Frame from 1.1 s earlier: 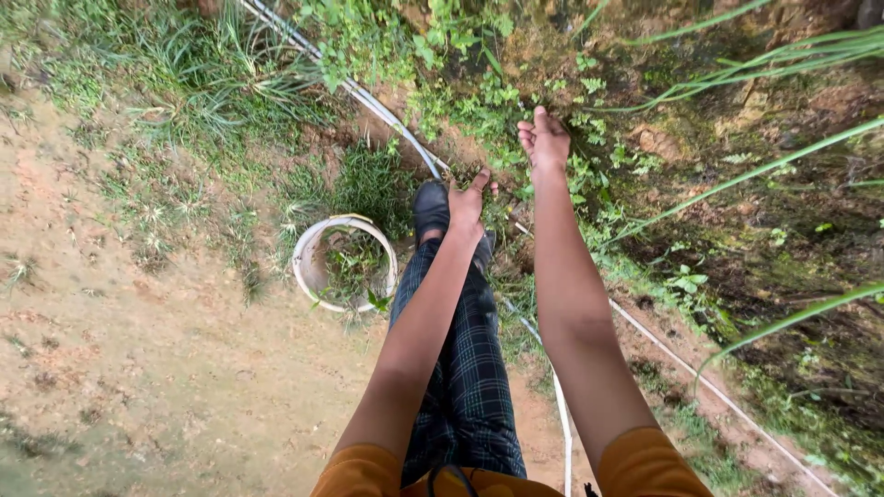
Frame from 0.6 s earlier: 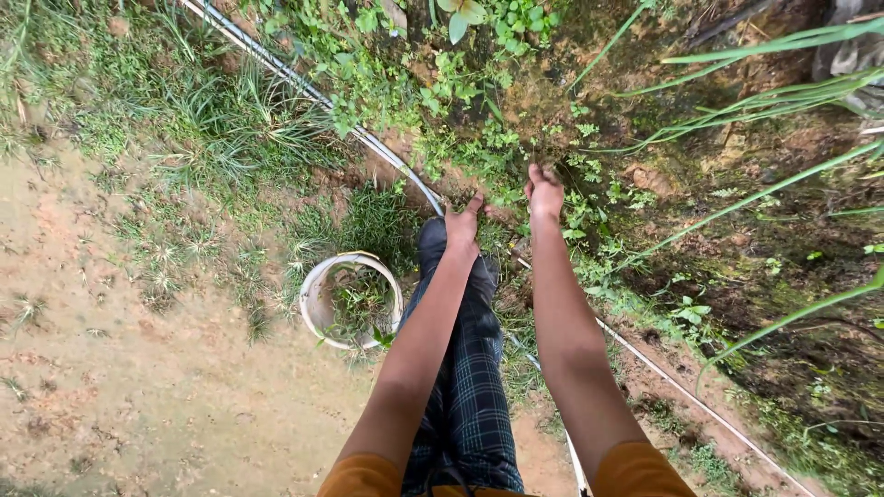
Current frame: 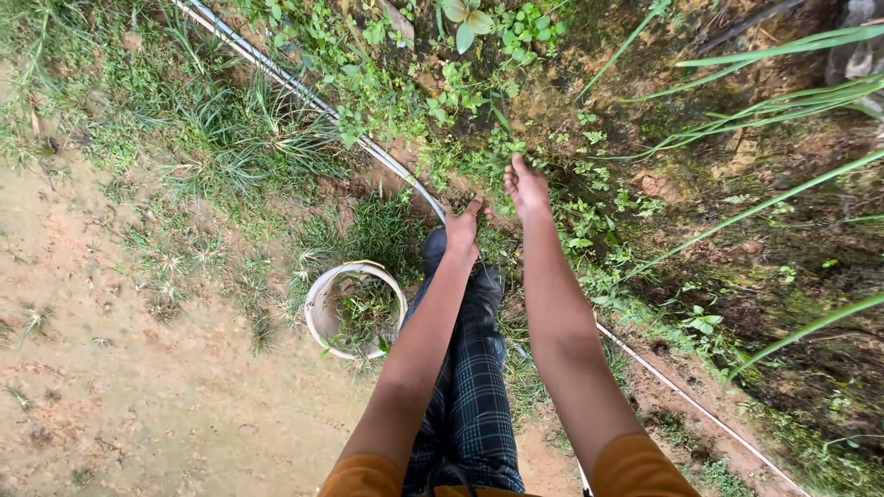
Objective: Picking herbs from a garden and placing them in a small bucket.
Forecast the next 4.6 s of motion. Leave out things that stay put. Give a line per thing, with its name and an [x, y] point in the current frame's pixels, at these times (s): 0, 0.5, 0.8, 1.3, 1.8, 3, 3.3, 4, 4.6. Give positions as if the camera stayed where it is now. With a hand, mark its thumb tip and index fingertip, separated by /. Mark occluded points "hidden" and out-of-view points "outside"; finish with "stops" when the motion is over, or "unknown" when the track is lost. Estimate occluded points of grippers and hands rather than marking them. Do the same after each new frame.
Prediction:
bunch of small-leaved herbs with roots: [468, 204] [465, 210] [471, 214] [442, 289] [390, 315] hidden hidden hidden hidden
bunch of broad-leaved green herbs: [702, 320] [702, 320] [702, 320] [702, 320] [702, 320] [702, 320] [702, 320] [702, 320] [683, 311]
left hand: [480, 198]/[451, 205] [478, 202]/[449, 210] [486, 208]/[455, 215] [445, 283]/[434, 275] [397, 329]/[366, 333] [500, 360]/[502, 348] [554, 342]/[547, 350] [643, 309]/[635, 306] [648, 292]/[627, 272]
right hand: [512, 153]/[509, 165] [515, 164]/[514, 182] [510, 208]/[511, 223] [458, 298]/[467, 284] [415, 321]/[410, 314] [563, 378]/[559, 364] [610, 385]/[596, 380] [683, 326]/[695, 316] [657, 318]/[648, 325]

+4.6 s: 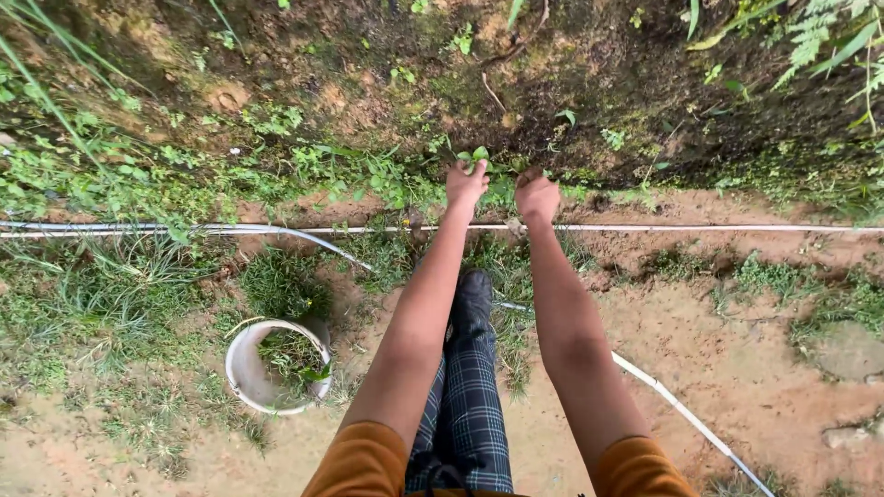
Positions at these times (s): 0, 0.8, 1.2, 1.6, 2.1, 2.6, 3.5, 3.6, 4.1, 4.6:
bunch of broad-leaved green herbs: [472, 159] [468, 164] [486, 179] [464, 162] [490, 192] [454, 166] [441, 166] [444, 165] [422, 163] [434, 170]
left hand: [485, 160]/[463, 158] [466, 175]/[463, 179] [464, 172]/[465, 176] [468, 174]/[468, 179] [474, 185]/[473, 187] [448, 142]/[447, 145] [441, 156]/[440, 158] [447, 158]/[441, 159] [417, 141]/[416, 142] [432, 155]/[429, 156]
right hand: [525, 172]/[529, 183] [485, 153]/[484, 164] [489, 168]/[479, 176] [472, 139]/[460, 149] [489, 177]/[485, 179] [464, 142]/[457, 147] [444, 140]/[443, 150] [449, 148]/[443, 149] [432, 140]/[423, 145] [449, 149]/[442, 150]

